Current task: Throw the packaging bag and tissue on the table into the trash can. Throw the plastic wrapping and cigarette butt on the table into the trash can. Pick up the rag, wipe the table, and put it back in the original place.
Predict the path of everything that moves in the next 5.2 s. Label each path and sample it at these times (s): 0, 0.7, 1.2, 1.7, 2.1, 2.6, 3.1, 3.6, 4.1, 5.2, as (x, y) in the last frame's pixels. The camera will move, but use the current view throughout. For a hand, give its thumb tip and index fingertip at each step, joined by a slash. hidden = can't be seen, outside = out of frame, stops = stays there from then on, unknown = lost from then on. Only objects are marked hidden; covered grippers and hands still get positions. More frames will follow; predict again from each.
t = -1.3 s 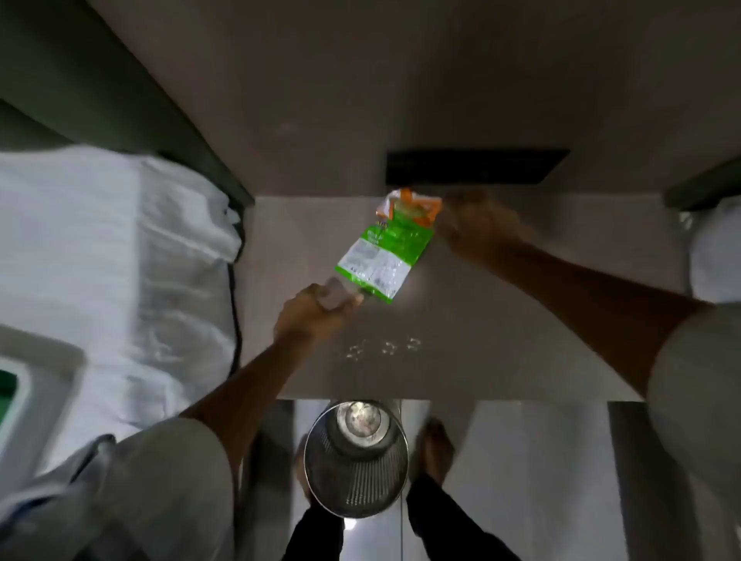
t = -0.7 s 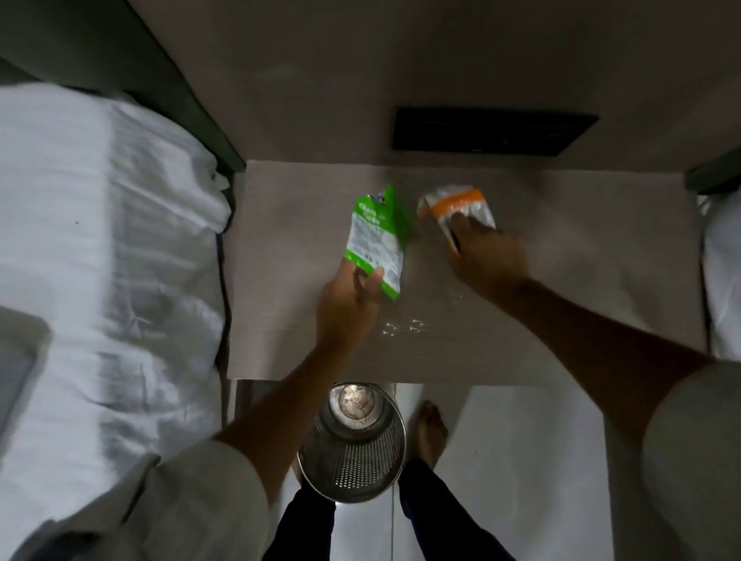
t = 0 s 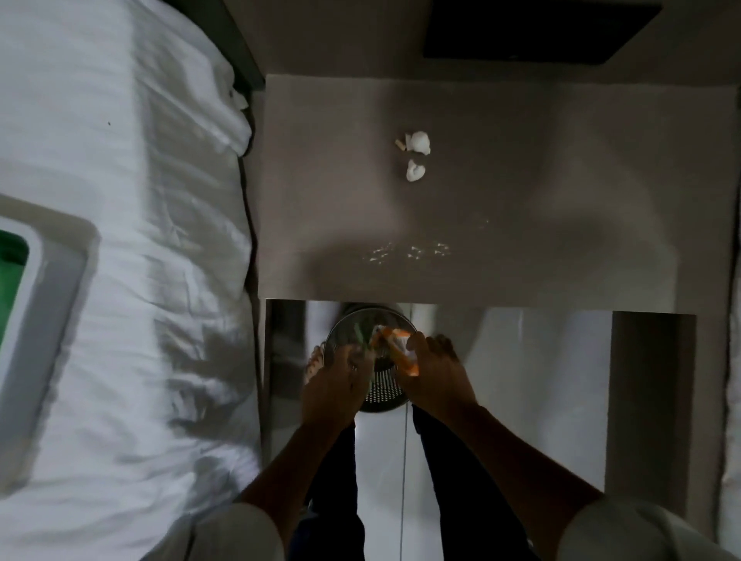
orange and white plastic wrapper: (397, 348) (384, 322) stops
larger crumpled white tissue: (420, 142) (427, 156) hidden hidden hidden hidden hidden hidden hidden hidden
smaller crumpled white tissue: (415, 171) (396, 261) (383, 323) hidden hidden hidden hidden hidden hidden hidden
white cigarette butt: (409, 141) (409, 141) (409, 141) (409, 141) (405, 171) (400, 209) hidden hidden hidden hidden
green rag: (9, 278) (9, 278) (9, 278) (9, 278) (9, 278) (9, 278) (9, 278) (9, 278) (9, 278) (229, 290)
left hand: (366, 351)/(359, 352) (391, 167)/(395, 145) (385, 324)/(384, 309) (371, 226)/(371, 223) (395, 160)/(395, 150) (388, 219)/(394, 219) (360, 322)/(363, 329) (311, 293)/(319, 281) (259, 313)/(267, 294) (121, 312)/(106, 262)
right hand: (392, 366)/(408, 343) (421, 163)/(418, 142) (402, 301)/(409, 301) (427, 192)/(426, 205) (412, 142)/(409, 134) (404, 216)/(396, 220) (393, 304)/(389, 314) (398, 215)/(394, 206) (370, 314)/(364, 321) (207, 257)/(162, 281)

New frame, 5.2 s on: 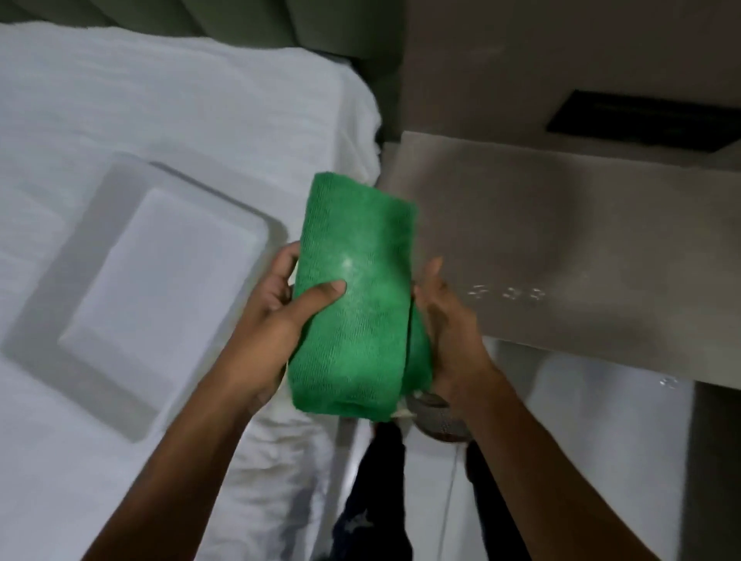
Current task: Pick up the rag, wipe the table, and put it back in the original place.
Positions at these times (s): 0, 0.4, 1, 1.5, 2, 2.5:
green rag: (355, 296) (592, 299) (479, 266) (464, 379) (436, 393) (325, 311)
perforated metal trash can: (440, 412) (440, 412) (446, 386) (449, 384) (461, 383) (461, 383)
left hand: (344, 288)/(336, 251) (424, 349)/(406, 340) (414, 392)/(407, 376) (411, 388)/(409, 378) (432, 365)/(425, 372) (201, 328)/(226, 296)
right hand: (410, 258)/(347, 274) (585, 297)/(594, 284) (474, 298)/(466, 264) (474, 423)/(467, 389) (464, 449)/(456, 414) (376, 235)/(352, 254)

